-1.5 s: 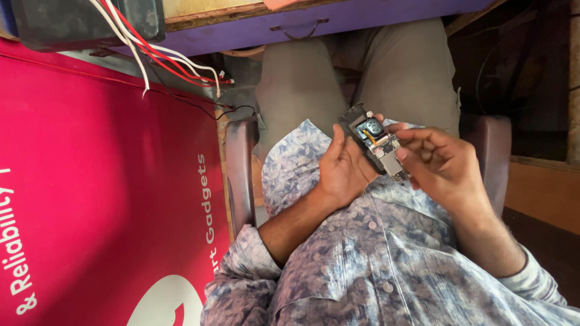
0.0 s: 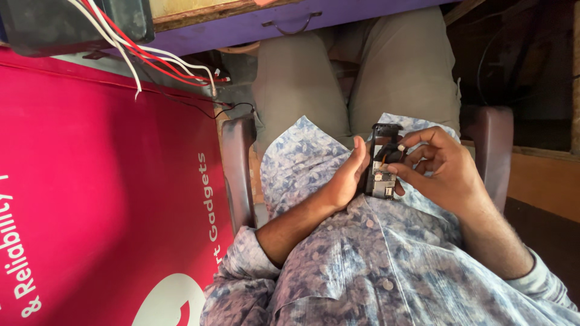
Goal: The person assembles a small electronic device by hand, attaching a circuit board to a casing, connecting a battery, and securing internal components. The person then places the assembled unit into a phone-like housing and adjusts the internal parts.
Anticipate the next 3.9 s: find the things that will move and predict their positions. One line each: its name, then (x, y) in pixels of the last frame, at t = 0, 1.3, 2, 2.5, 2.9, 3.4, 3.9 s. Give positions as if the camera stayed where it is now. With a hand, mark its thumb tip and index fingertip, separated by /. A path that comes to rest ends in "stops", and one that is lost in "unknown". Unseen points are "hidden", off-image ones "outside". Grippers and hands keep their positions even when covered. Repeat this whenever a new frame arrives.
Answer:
black phone housing: (382, 158) (386, 157) (386, 152) (386, 151) (389, 151) (385, 147) (386, 152)
circuit board with speaker: (384, 177) (384, 172) (383, 165) (384, 162) (386, 162) (389, 156) (396, 165)
left hand: (353, 136)/(403, 145) (360, 131)/(408, 140) (361, 127)/(403, 135) (389, 152)/(400, 125) (395, 159)/(405, 128) (389, 160)/(399, 131) (390, 170)/(403, 146)
right hand: (394, 169)/(405, 143) (405, 159)/(412, 137) (400, 148)/(411, 126) (400, 146)/(410, 126) (403, 148)/(410, 126) (407, 160)/(412, 145) (420, 152)/(422, 136)

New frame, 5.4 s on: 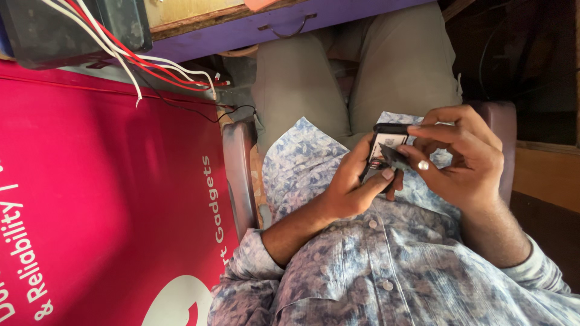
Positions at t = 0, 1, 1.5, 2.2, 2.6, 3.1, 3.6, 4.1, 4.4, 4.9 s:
black phone housing: (383, 150) (384, 153) (383, 153) (381, 157) (385, 130) (390, 131) (392, 138) (392, 143) (393, 149) (396, 142)
circuit board with speaker: (392, 159) (392, 173) (392, 170) (392, 169) (384, 146) (387, 149) (390, 156) (392, 163) (394, 167) (394, 161)
left hand: (390, 168)/(400, 141) (380, 179)/(392, 134) (382, 176)/(391, 130) (367, 154)/(390, 131) (362, 148)/(357, 127) (371, 154)/(367, 133) (379, 163)/(370, 145) (384, 170)/(375, 155) (386, 174)/(378, 159) (380, 165)/(371, 147)
right hand: (406, 145)/(415, 130) (402, 150)/(408, 142) (404, 146)/(408, 133) (404, 145)/(412, 135) (415, 137)/(427, 129) (414, 140)/(432, 126) (419, 145)/(431, 136) (421, 146)/(435, 141) (422, 151)/(435, 145) (417, 144)/(436, 142)

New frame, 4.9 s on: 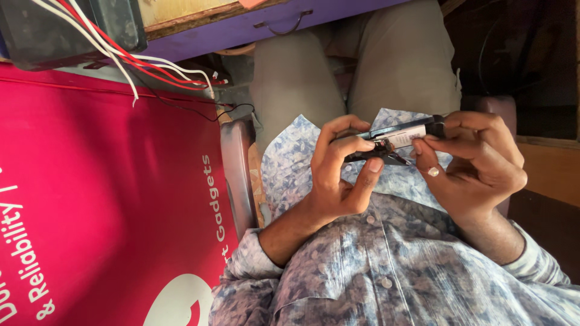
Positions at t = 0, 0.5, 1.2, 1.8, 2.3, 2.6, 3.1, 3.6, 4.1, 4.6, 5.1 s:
black phone housing: (393, 136) (396, 134) (400, 140) (380, 120) (382, 122) (383, 129) (384, 133) (387, 134) (384, 130) (389, 136) (378, 134)
circuit board with speaker: (391, 155) (394, 155) (398, 158) (388, 133) (391, 137) (390, 146) (392, 150) (382, 148) (383, 148) (387, 149) (382, 136)
left hand: (377, 159)/(368, 141) (384, 157)/(371, 138) (385, 163)/(371, 129) (358, 137)/(370, 121) (373, 147)/(377, 122) (376, 147)/(377, 126) (375, 153)/(376, 132) (362, 134)/(384, 124) (362, 126)/(382, 115) (370, 139)/(384, 125) (375, 148)/(369, 106)
right hand: (414, 138)/(433, 135) (414, 137)/(438, 132) (420, 137)/(453, 119) (398, 146)/(415, 127) (385, 152)/(393, 127) (382, 153)/(393, 132) (389, 154)/(394, 139) (402, 131)/(416, 113) (403, 129)/(409, 108) (411, 124)/(419, 107) (386, 165)/(398, 133)

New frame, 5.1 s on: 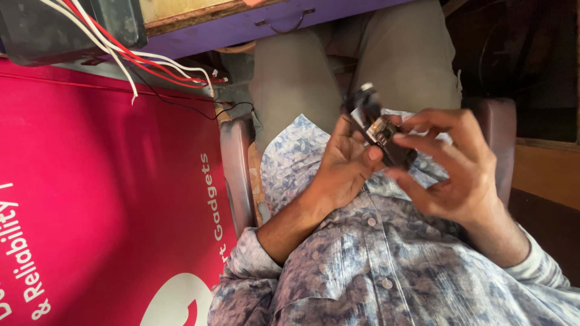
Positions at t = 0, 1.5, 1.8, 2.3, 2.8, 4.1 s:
black phone housing: (380, 134) (397, 187) (395, 189) (378, 168) (367, 140) (380, 136)
circuit board with speaker: (384, 136) (407, 187) (406, 188) (388, 171) (375, 144) (389, 139)
left hand: (377, 148)/(371, 106) (367, 187)/(394, 145) (368, 190)/(394, 143) (356, 169)/(383, 118) (347, 143)/(368, 103) (358, 135)/(381, 97)
right hand: (388, 165)/(401, 134) (409, 206)/(417, 203) (408, 210)/(418, 208) (400, 209)/(410, 182) (381, 169)/(396, 141) (395, 161)/(403, 134)

